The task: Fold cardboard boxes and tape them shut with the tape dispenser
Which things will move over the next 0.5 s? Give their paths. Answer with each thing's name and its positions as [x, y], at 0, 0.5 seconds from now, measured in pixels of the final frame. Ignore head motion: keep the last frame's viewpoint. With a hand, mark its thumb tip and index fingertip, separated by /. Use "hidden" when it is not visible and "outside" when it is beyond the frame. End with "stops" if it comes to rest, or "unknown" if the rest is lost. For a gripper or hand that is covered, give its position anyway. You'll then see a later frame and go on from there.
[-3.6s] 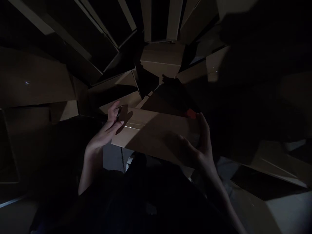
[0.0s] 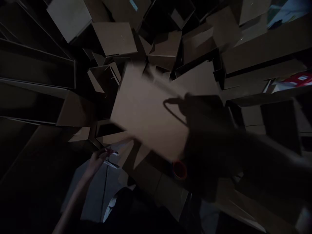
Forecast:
long narrow cardboard box: [154, 110] [157, 87]
left hand: [114, 149]/[109, 155] [121, 155]/[120, 158]

